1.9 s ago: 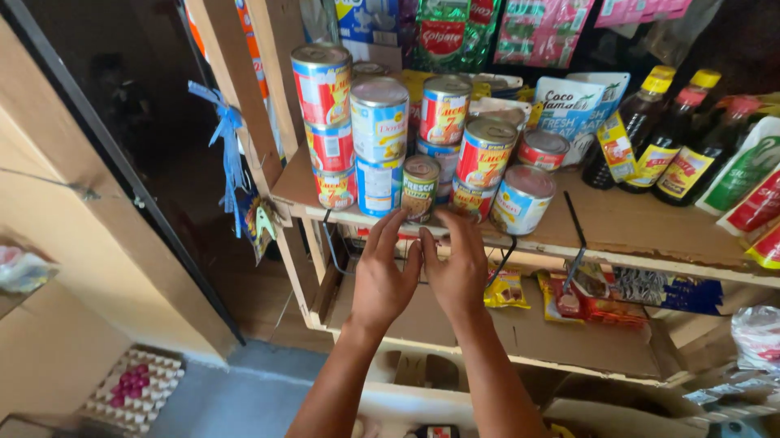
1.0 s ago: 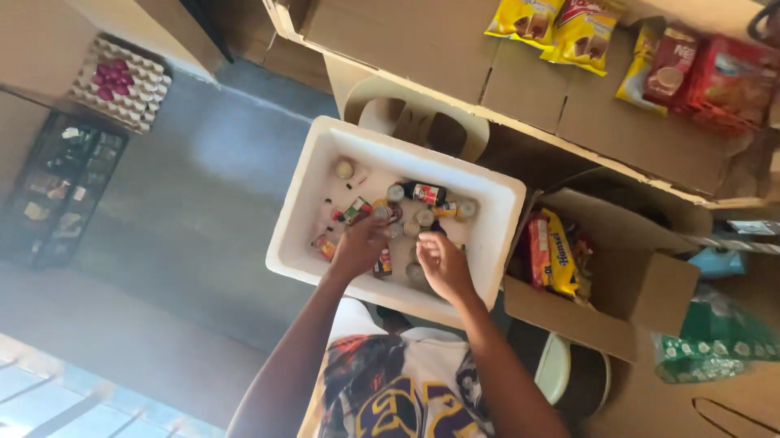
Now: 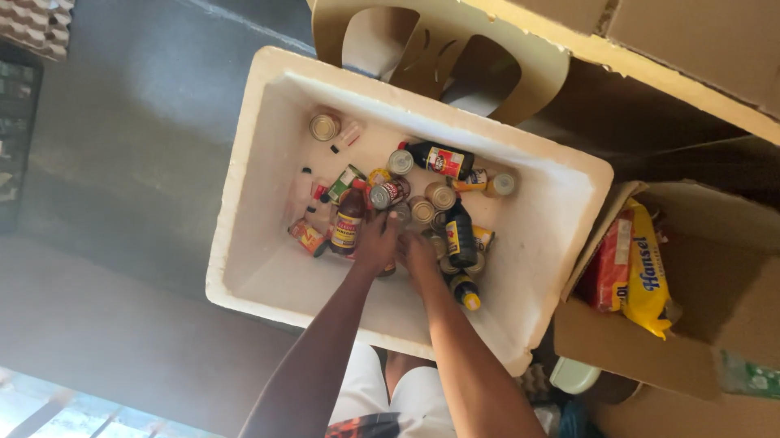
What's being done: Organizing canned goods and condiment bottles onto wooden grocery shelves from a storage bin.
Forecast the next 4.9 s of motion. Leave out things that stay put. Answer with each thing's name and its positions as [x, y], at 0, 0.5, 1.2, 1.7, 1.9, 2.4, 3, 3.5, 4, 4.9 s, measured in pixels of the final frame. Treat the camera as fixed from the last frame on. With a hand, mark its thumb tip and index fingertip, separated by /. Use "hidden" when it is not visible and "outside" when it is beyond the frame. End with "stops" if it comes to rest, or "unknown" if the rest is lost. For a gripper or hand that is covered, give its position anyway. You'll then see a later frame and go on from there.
red Young's Town sardine can: [389, 195] [398, 227] [407, 269] [369, 286] [361, 297] [334, 353] [333, 344] [360, 314] [334, 290] [374, 326]
left hand: [397, 214]/[392, 210] [393, 237]/[394, 244] [376, 269]/[394, 268] [352, 349]/[375, 283] [376, 368]/[341, 276] [297, 337]/[370, 335] [312, 357]/[339, 285] [318, 296]/[345, 276] [317, 307]/[301, 242] [322, 329]/[354, 280]
right hand: [405, 233]/[397, 233] [401, 227]/[402, 231] [435, 268]/[435, 251] [314, 396]/[392, 258] [335, 368]/[385, 269] [289, 431]/[348, 317] [312, 400]/[355, 314] [324, 389]/[374, 301] [352, 351]/[371, 278] [426, 350]/[332, 383]

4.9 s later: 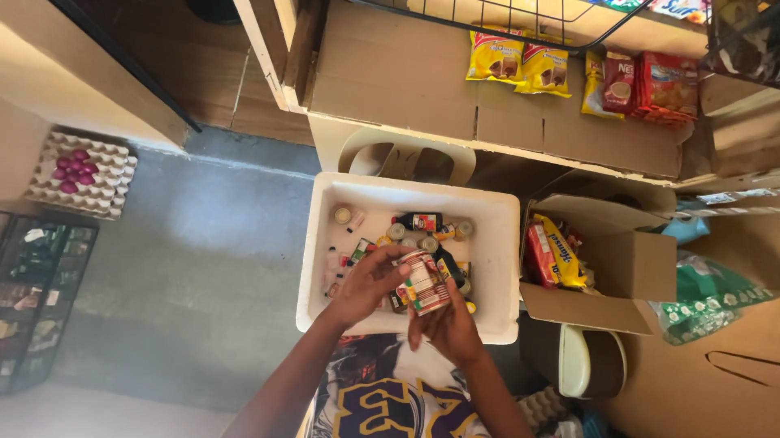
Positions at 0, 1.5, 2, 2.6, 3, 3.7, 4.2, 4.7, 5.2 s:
red Young's Town sardine can: [424, 282] [392, 276] [403, 283] [448, 284] [464, 288] [443, 292] [459, 288] [416, 282] [384, 280]
left hand: [407, 270]/[413, 253] [397, 267]/[392, 249] [415, 274]/[409, 250] [449, 260]/[445, 270] [472, 264]/[463, 260] [459, 286]/[455, 276] [445, 270]/[451, 262] [415, 269]/[412, 249] [393, 267]/[378, 249]
right hand: [454, 279]/[412, 306] [404, 289]/[389, 280] [428, 288]/[405, 298] [456, 305]/[440, 314] [493, 289]/[454, 303] [456, 304]/[436, 318] [483, 289]/[446, 309] [446, 284]/[414, 303] [395, 304]/[390, 302]

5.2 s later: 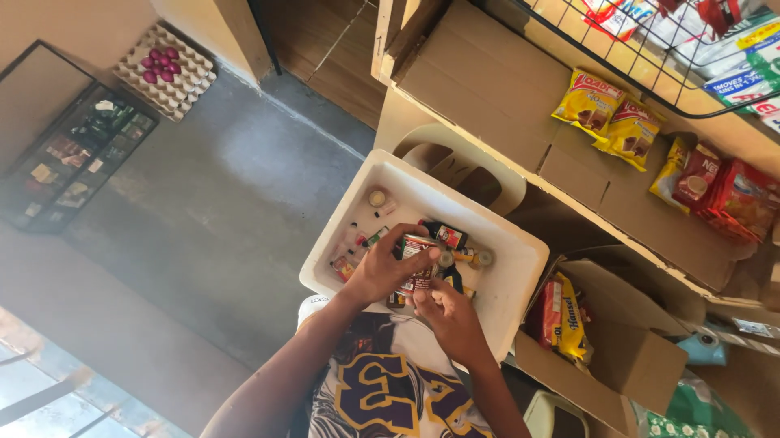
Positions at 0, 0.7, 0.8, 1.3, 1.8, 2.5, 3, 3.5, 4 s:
red Young's Town sardine can: [417, 265] [434, 269] [439, 268] [462, 294] [530, 311] outside outside outside outside
left hand: [435, 255]/[422, 234] [425, 261]/[446, 231] [435, 268]/[449, 235] [473, 307]/[472, 261] [545, 340]/[560, 285] outside unknown
right hand: [419, 292]/[412, 289] [451, 296]/[424, 280] [457, 289]/[427, 276] [484, 297]/[446, 297] [493, 333]/[502, 311] [765, 282]/outside outside outside outside

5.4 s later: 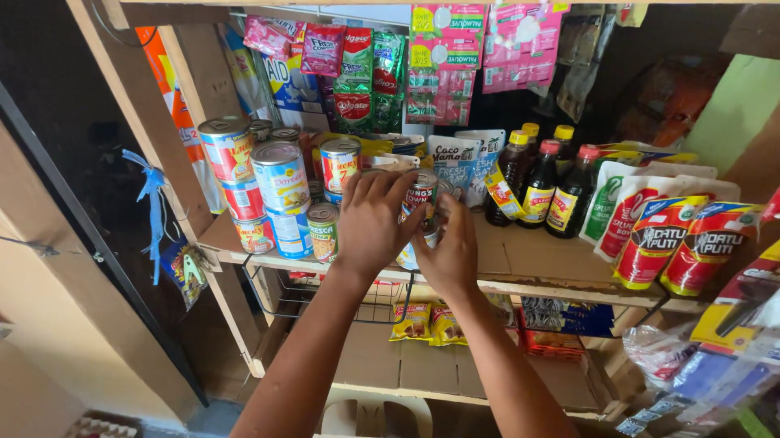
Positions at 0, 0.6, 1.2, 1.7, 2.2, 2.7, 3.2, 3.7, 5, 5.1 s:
left hand: [422, 207]/[413, 173] [430, 213]/[415, 172] [370, 419]/[360, 399] outside outside outside outside outside outside outside
right hand: [414, 224]/[442, 195] [417, 224]/[450, 198] [386, 425]/[384, 413] outside outside outside outside outside outside outside

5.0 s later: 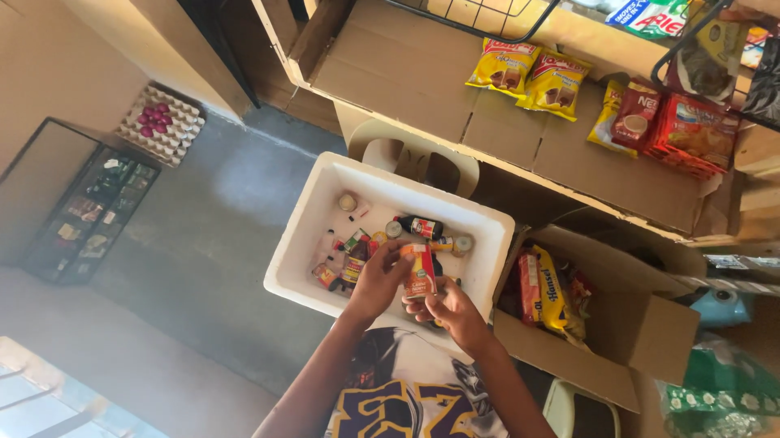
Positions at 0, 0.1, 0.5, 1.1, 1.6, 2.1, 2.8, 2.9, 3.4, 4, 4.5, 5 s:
small red Lucky 7 can: [418, 271] [417, 273] [416, 279] [417, 276] [407, 278] [415, 297] [427, 288] [429, 286] [418, 284] [412, 284] [420, 285] [421, 285]
left hand: [410, 256]/[410, 243] [407, 258]/[409, 244] [412, 269]/[407, 246] [414, 266]/[399, 237] [409, 266]/[405, 262] [404, 269]/[431, 271] [416, 282]/[426, 257] [418, 285]/[429, 254] [396, 257]/[411, 243] [394, 261]/[419, 264] [407, 259]/[405, 271] [409, 272]/[411, 262]
right hand: [432, 291]/[421, 285] [434, 289]/[421, 284] [427, 296]/[424, 282] [418, 301]/[426, 278] [416, 308]/[422, 278] [409, 327]/[436, 261] [421, 313]/[454, 258] [423, 311]/[453, 261] [415, 312]/[437, 264] [420, 309]/[430, 274] [431, 306]/[442, 262] [446, 285]/[422, 279]

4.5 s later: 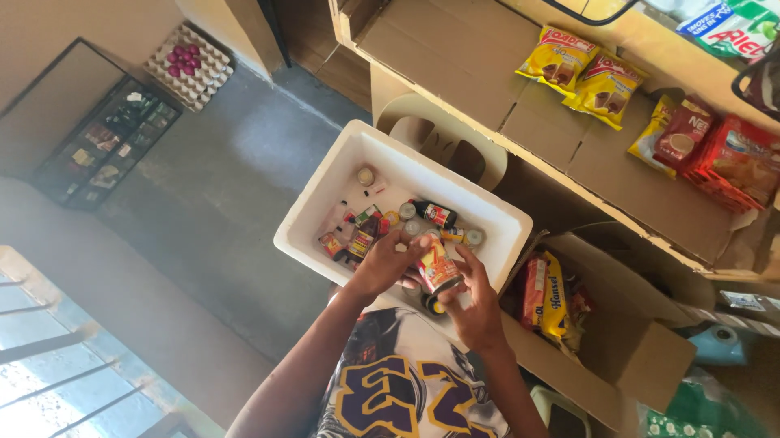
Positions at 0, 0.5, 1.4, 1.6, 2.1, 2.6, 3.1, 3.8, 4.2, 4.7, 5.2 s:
small red Lucky 7 can: [436, 265] [436, 267] [433, 266] [433, 264] [429, 251] [450, 252] [623, 158] outside outside outside outside
left hand: [426, 238]/[419, 249] [424, 252]/[425, 242] [422, 246]/[424, 234] [430, 259]/[421, 231] [433, 258]/[429, 221] [455, 271]/[452, 226] [627, 207]/[644, 120] outside outside outside outside
right hand: [445, 288]/[460, 247] [461, 270]/[436, 261] [441, 276]/[431, 260] [445, 274]/[431, 261] [429, 276]/[432, 254] [433, 282]/[456, 242] [566, 202]/[632, 150] outside outside outside outside

